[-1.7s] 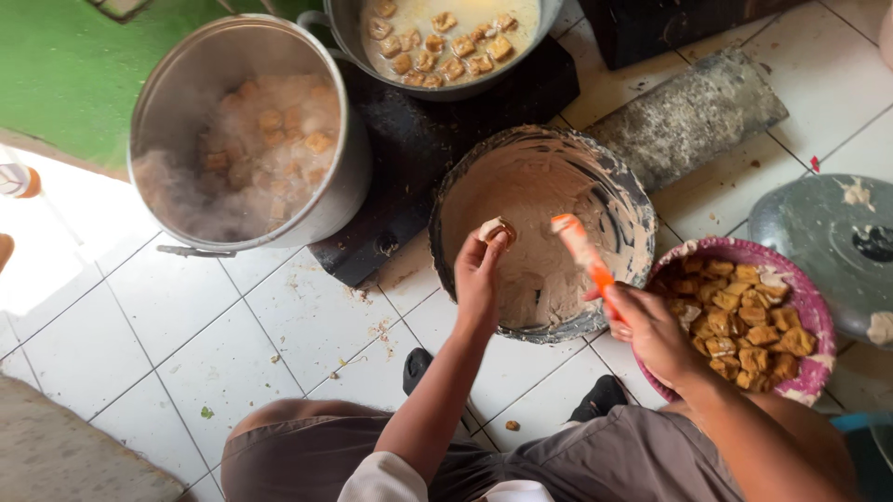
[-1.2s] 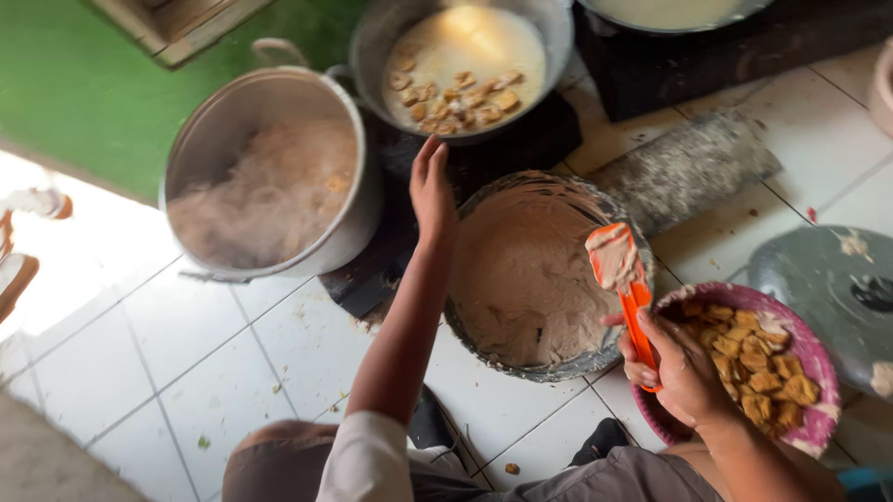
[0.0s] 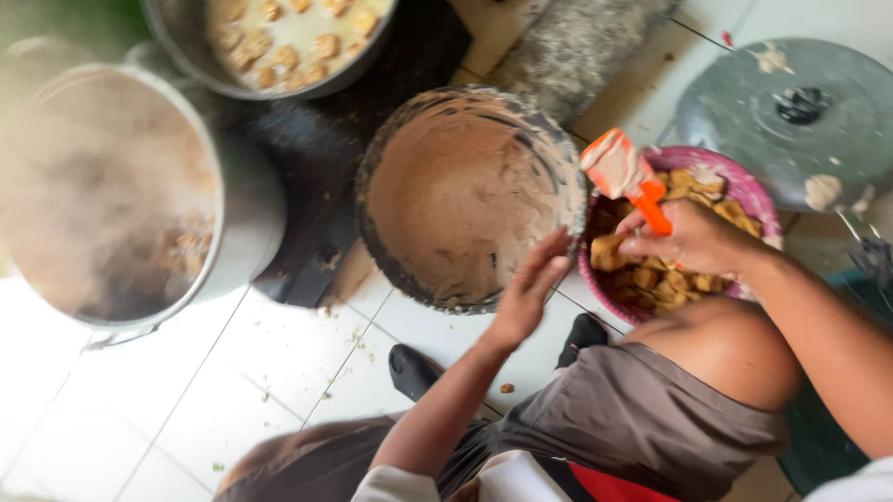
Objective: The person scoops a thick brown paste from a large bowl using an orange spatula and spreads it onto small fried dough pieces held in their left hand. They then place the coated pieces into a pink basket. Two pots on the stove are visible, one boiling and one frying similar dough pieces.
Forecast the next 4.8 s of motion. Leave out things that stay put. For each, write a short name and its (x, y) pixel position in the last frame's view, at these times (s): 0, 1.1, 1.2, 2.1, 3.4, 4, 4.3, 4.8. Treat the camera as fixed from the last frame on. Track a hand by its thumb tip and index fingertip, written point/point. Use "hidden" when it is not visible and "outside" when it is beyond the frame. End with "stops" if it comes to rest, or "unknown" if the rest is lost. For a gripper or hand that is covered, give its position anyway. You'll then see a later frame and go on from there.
orange spatula: (638, 190) (489, 276) (490, 274) (528, 216) (505, 264) (472, 273) (484, 283) (529, 223)
fried dough piece: (607, 252) (574, 342) (557, 332) (503, 274) (417, 271) (377, 271) (401, 282) (398, 225)
left hand: (559, 265)/(563, 235) (581, 339)/(578, 330) (564, 329)/(562, 317) (492, 270)/(503, 264) (433, 277)/(424, 250) (389, 267)/(366, 224) (418, 283)/(357, 233) (409, 214)/(407, 210)
right hand: (629, 249)/(627, 239) (503, 286)/(511, 289) (508, 278)/(510, 284) (526, 263)/(526, 257) (529, 272)/(526, 251) (496, 285)/(492, 260) (511, 293)/(499, 280) (549, 247)/(522, 263)

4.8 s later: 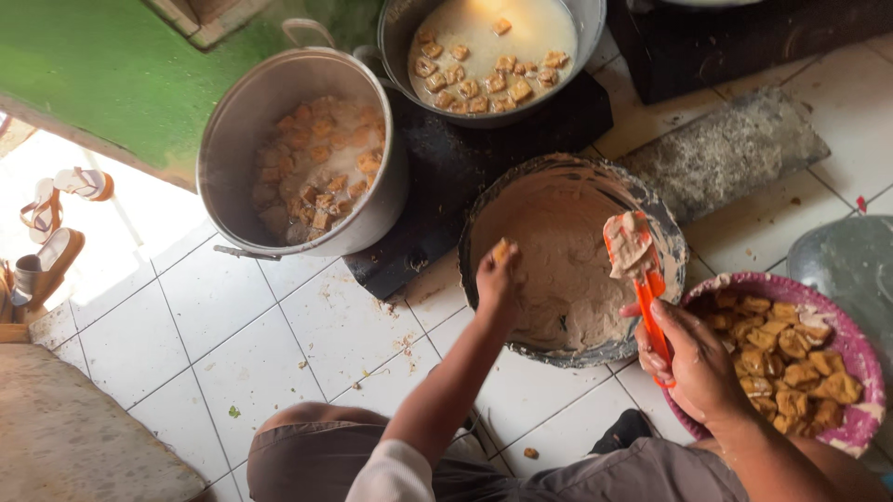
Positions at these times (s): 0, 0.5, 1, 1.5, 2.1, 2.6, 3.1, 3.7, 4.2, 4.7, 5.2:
orange spatula: (646, 282) (773, 249) (788, 356) (803, 318) (554, 284) (535, 319) (627, 279) (613, 290) (617, 294) (620, 301) (607, 305)
fried dough piece: hidden hidden hidden (756, 319) (545, 376) (560, 379) (596, 327) (564, 275) (557, 282) (517, 281) (525, 277)
left hand: (517, 245)/(512, 243) (504, 243)/(498, 228) (517, 285)/(514, 271) (571, 312)/(577, 301) (550, 378)/(559, 373) (564, 380)/(571, 377) (601, 326)/(604, 322) (560, 280)/(563, 274) (563, 306)/(554, 265) (525, 287)/(522, 264) (541, 289)/(527, 268)
right hand: (661, 308)/(627, 315) (760, 285)/(738, 278) (761, 369)/(761, 360) (759, 328)/(775, 324) (578, 291)/(572, 285) (547, 333)/(541, 336) (614, 324)/(620, 314) (629, 315)/(614, 304) (632, 309)/(635, 288) (632, 317)/(631, 299) (627, 326)/(599, 334)

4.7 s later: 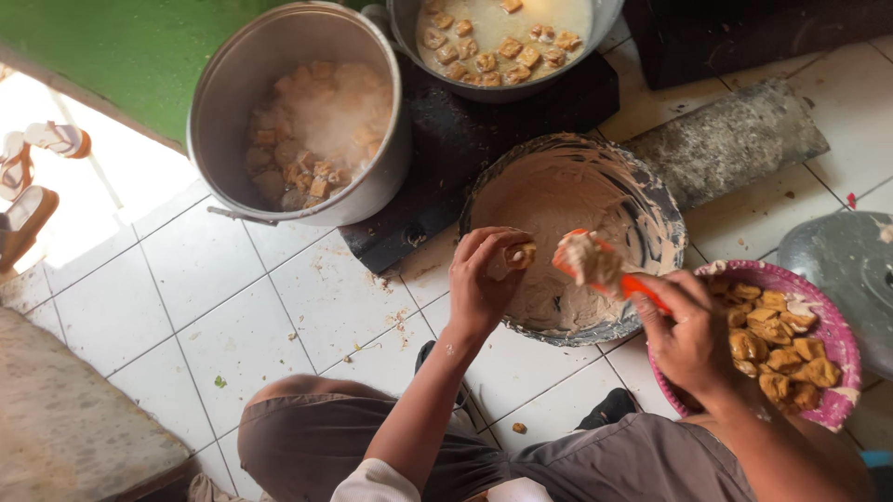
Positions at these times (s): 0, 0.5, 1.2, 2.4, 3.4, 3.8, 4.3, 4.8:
orange spatula: (619, 280) (604, 284) (750, 242) (675, 245) (628, 268) (633, 266) (622, 270) (601, 271)
fried dough piece: hidden hidden hidden (647, 285) (586, 263) (596, 268) (544, 251) hidden
left hand: (526, 262)/(525, 238) (541, 265)/(528, 243) (495, 161)/(482, 140) (648, 297)/(637, 282) (590, 265)/(596, 252) (598, 288)/(595, 237) (565, 251)/(549, 229) (536, 240)/(566, 196)
right hand: (632, 296)/(631, 279) (624, 305)/(594, 313) (752, 270)/(714, 270) (642, 297)/(659, 287) (634, 286)/(617, 302) (641, 280)/(636, 259) (640, 285)/(636, 258) (619, 291)/(618, 260)

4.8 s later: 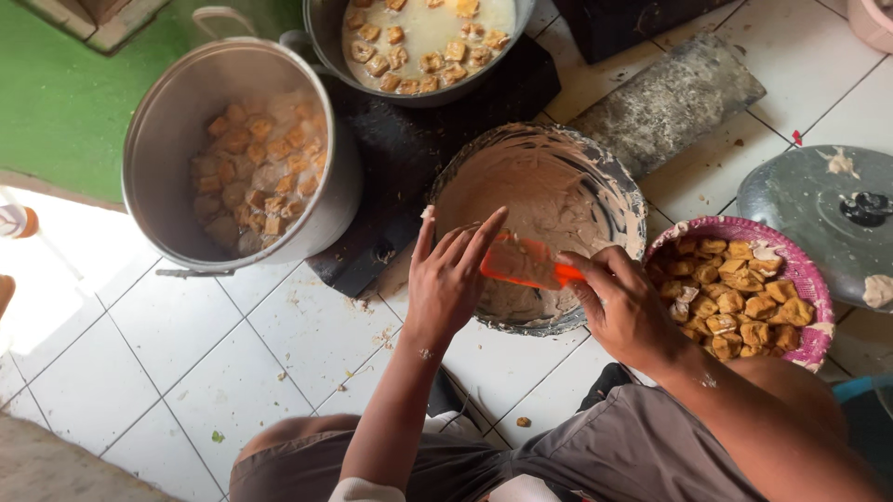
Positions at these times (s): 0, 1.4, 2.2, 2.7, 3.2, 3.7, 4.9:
orange spatula: (553, 271) (793, 237) (704, 271) (562, 269) (509, 313) (557, 276) (555, 284)
fried dough piece: hidden hidden hidden (535, 331) (443, 324) (522, 282) (509, 267)
left hand: (482, 251)/(499, 205) (469, 248)/(453, 224) (540, 292)/(539, 272) (520, 309)/(529, 304) (441, 325)/(431, 315) (525, 286)/(539, 300) (511, 274)/(520, 259)
right hand: (573, 288)/(567, 257) (742, 264)/(732, 260) (690, 281)/(700, 282) (579, 289)/(575, 267) (527, 318)/(521, 312) (555, 312)/(554, 294) (583, 296)/(566, 286)

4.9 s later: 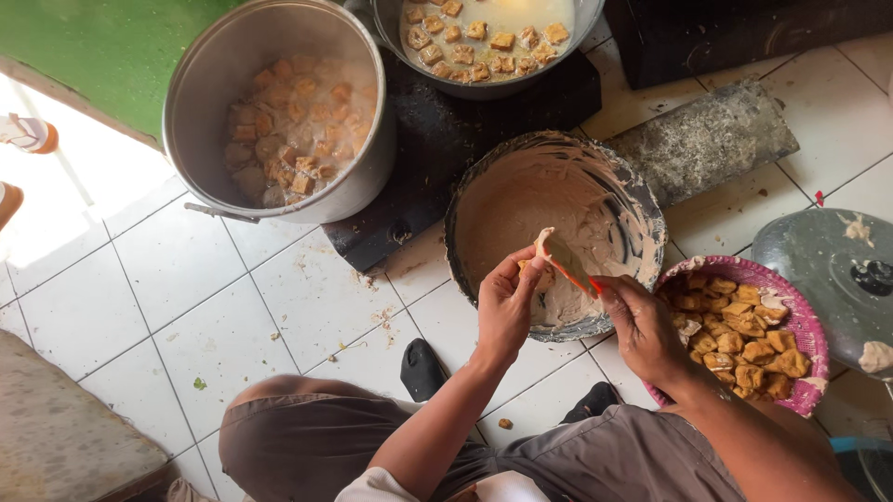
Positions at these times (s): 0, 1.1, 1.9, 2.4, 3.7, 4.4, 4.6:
orange spatula: (580, 278) (574, 276) (598, 268) (654, 248) (697, 239) (641, 234) (629, 244)
fried dough piece: (537, 254) (517, 225) (502, 230) hidden hidden hidden hidden
fried dough piece: hidden hidden hidden hidden (647, 283) (582, 271) (578, 283)
left hand: (539, 260)/(549, 249) (505, 232)/(519, 211) (512, 242)/(510, 231) (458, 139)/(438, 112) (628, 281)/(653, 277) (556, 265)/(555, 273) (565, 286)/(579, 279)
right hand: (608, 292)/(591, 282) (606, 294)/(599, 270) (622, 282)/(584, 293) (655, 272)/(631, 271) (669, 286)/(699, 277) (603, 278)/(606, 268) (596, 285)/(597, 275)

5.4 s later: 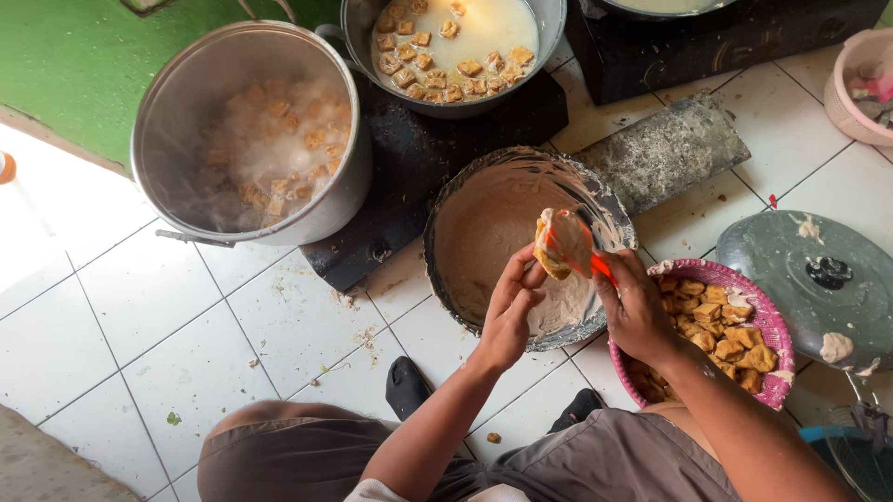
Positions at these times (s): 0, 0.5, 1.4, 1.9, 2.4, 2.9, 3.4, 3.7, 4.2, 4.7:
orange spatula: (589, 258) (581, 264) (572, 277) (636, 250) (755, 295) (698, 323) (586, 287) (509, 303) (501, 305) (571, 258)
fried dough piece: (550, 248) (511, 251) (480, 240) hidden hidden hidden hidden hidden hidden hidden
fried dough piece: hidden hidden hidden hidden hidden hidden hidden (536, 369) (576, 386) (561, 283)
left hand: (548, 284)/(547, 245) (527, 257)/(523, 238) (491, 250)/(492, 244) (428, 130)/(410, 132) (501, 300)/(508, 301) (517, 307)/(525, 310) (572, 325)/(584, 331) (522, 365)/(544, 364) (580, 377)/(577, 377) (556, 281)/(560, 279)
right hand: (597, 274)/(592, 253) (593, 279)/(592, 251) (584, 299)/(551, 297) (641, 263)/(601, 263) (710, 306)/(713, 306) (697, 334)/(705, 337) (585, 325)/(585, 315) (529, 310)/(525, 309) (518, 317)/(513, 329) (561, 311)/(569, 289)

